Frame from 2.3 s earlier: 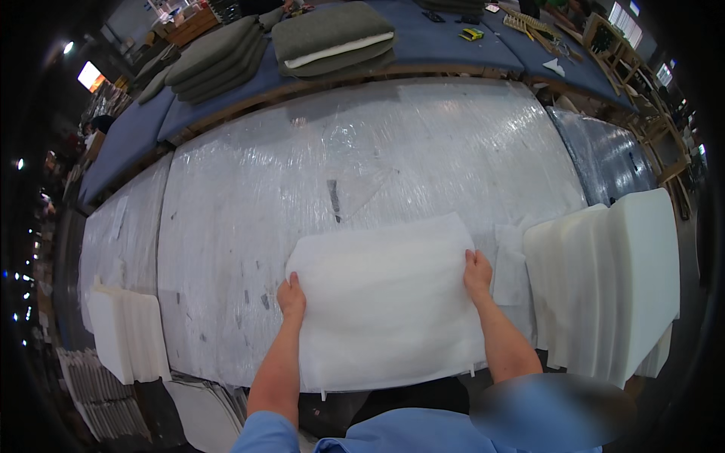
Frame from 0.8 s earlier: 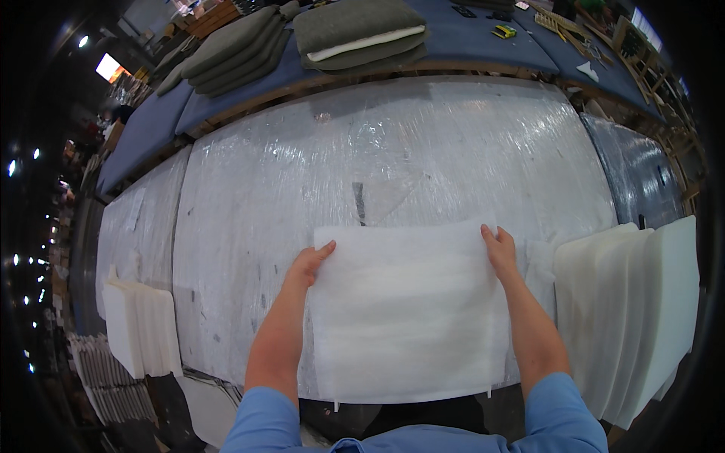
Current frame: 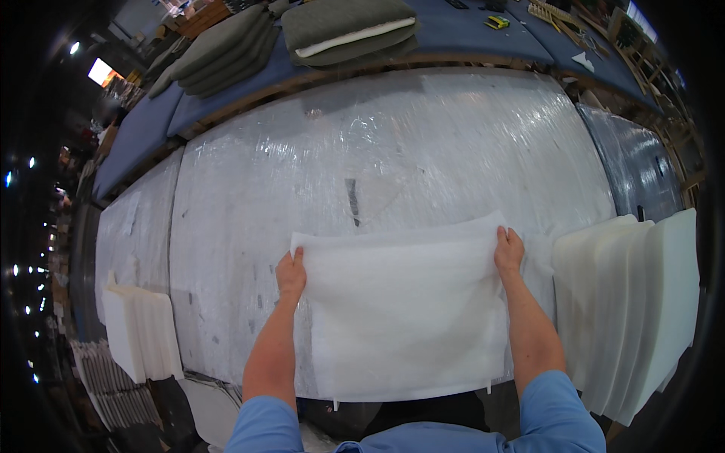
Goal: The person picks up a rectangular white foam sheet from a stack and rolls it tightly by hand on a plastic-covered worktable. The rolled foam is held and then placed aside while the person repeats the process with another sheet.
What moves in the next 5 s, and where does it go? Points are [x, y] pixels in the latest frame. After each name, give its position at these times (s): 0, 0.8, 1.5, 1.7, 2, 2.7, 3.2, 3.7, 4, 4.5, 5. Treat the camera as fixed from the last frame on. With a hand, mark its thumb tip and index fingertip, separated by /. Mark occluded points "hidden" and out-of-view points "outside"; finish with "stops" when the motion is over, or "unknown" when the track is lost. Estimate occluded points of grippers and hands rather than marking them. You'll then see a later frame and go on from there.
left hand: [301, 245]/[301, 251] [318, 230]/[314, 233] [295, 231]/[287, 231] [292, 232]/[284, 233] [300, 231]/[309, 234] [304, 262]/[300, 265] [306, 280]/[310, 287] [334, 296]/[334, 292] [318, 288]/[316, 291] [314, 291]/[306, 295] [324, 346]/[325, 337]
right hand: [500, 224]/[503, 241] [470, 210]/[483, 210] [490, 205]/[496, 208] [489, 206]/[496, 210] [485, 212]/[484, 219] [494, 238]/[500, 251] [490, 252]/[490, 259] [486, 262]/[489, 264] [490, 259]/[492, 263] [492, 261]/[498, 265] [495, 308]/[490, 305]

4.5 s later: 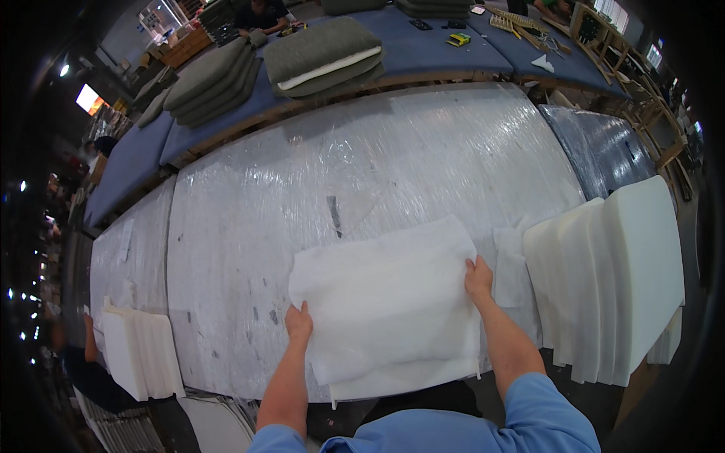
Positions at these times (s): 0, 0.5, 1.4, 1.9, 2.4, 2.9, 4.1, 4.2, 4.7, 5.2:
white foam pad wrapped in batting: [389, 306] [390, 314] [390, 313] [393, 318] [397, 319] [394, 323] [393, 315] stops
left hand: [307, 299]/[299, 304] [318, 346]/[319, 340] [312, 340]/[312, 346] [327, 373]/[331, 367] [305, 359]/[312, 363] [326, 378]/[329, 376] [311, 351]/[314, 361] [313, 350]/[316, 360] [303, 354]/[303, 358] [336, 368]/[332, 368]
right hand: [465, 257]/[472, 261] [473, 298]/[469, 297] [476, 297]/[481, 301] [477, 329]/[478, 329] [491, 328]/[492, 333] [481, 345]/[481, 347] [482, 323]/[481, 330] [478, 322]/[478, 329] [487, 319]/[489, 318] [459, 345]/[468, 340]

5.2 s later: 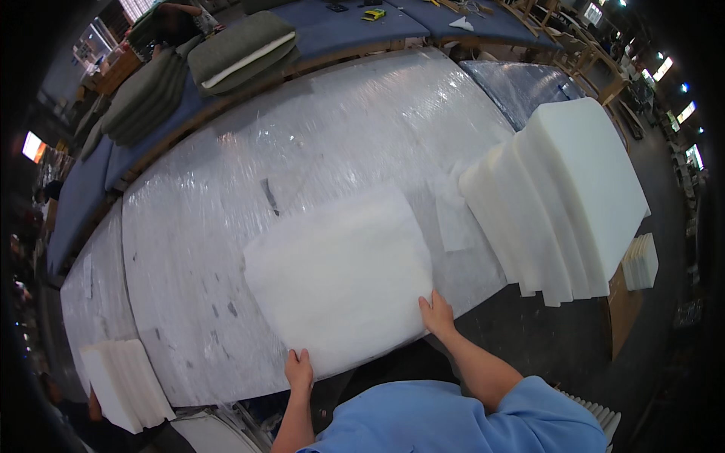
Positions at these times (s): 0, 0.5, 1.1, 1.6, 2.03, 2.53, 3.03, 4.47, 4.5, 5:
left hand: [304, 348]/[301, 349] [301, 340]/[304, 340] [299, 351]/[309, 354] [270, 332]/[276, 334] [259, 302]/[267, 309] [262, 304]/[268, 313] [261, 302]/[265, 308] [252, 276]/[261, 285] stops
right hand: [420, 297]/[429, 291] [425, 281]/[429, 290] [431, 285]/[434, 293] [444, 256]/[449, 250] [421, 230]/[421, 242] [418, 235]/[424, 244] [419, 233]/[422, 240] [409, 212]/[408, 222] [408, 212]/[408, 222] [411, 216]/[419, 228]

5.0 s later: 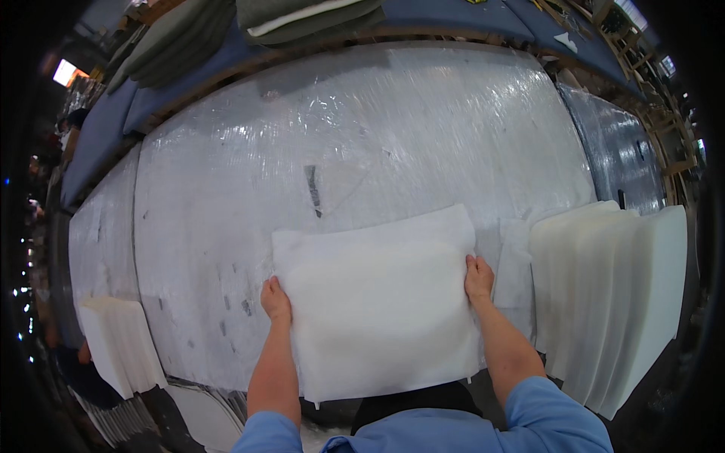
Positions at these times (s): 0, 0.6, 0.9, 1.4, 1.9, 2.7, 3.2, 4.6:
left hand: [273, 273]/[278, 283] [267, 276]/[274, 281] [268, 304]/[273, 302] [285, 286]/[294, 291] [280, 281]/[276, 289] [266, 258]/[273, 267] [264, 253]/[271, 258] [262, 283]/[273, 289]
right hand: [468, 254]/[471, 268] [474, 250]/[473, 256] [474, 278]/[475, 269] [450, 263]/[455, 269] [468, 246]/[470, 250] [471, 227]/[471, 240] [468, 221]/[468, 230] [480, 245]/[468, 255]

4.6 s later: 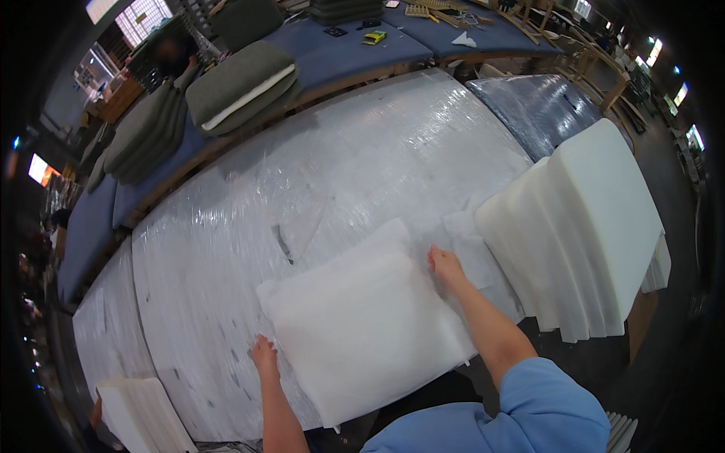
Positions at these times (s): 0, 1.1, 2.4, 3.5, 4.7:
left hand: [258, 331]/[270, 337] [293, 373]/[303, 375] [303, 400]/[312, 399] [310, 398]/[319, 399] [312, 403]/[331, 410]
right hand: [428, 245]/[424, 258] [434, 301]/[437, 313] [461, 305]/[459, 318] [452, 319]/[451, 323] [461, 320]/[460, 337]

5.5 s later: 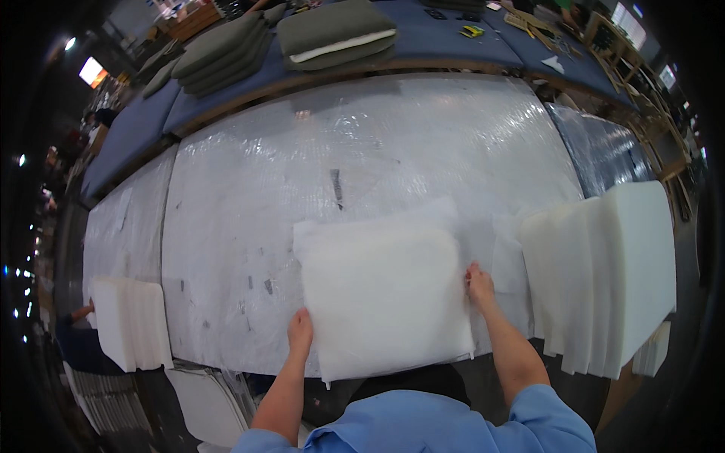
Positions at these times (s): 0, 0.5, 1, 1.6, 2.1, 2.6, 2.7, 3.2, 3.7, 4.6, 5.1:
white foam pad wrapped in batting: [384, 293] [387, 290] [386, 298] [387, 287] [389, 297] [377, 284] [370, 308] [361, 304] [377, 317] [367, 311] [356, 345]
left hand: [304, 305]/[308, 309] [306, 259]/[311, 270] [296, 275]/[308, 280] [255, 259]/[271, 270] [245, 268]/[268, 288] [248, 256]/[273, 273] [249, 256]/[274, 275] [245, 290]/[268, 307] [240, 262]/[266, 282] [304, 335]/[285, 318] [317, 380]/[305, 342]
right hand: [471, 260]/[467, 275] [454, 232]/[450, 245] [465, 255]/[463, 257] [498, 288]/[508, 256] [481, 307]/[490, 275] [424, 363]/[482, 251] [373, 302]/[394, 228] [356, 247]/[383, 248] [380, 259]/[390, 275] [377, 260]/[374, 276] [356, 299]/[351, 309]

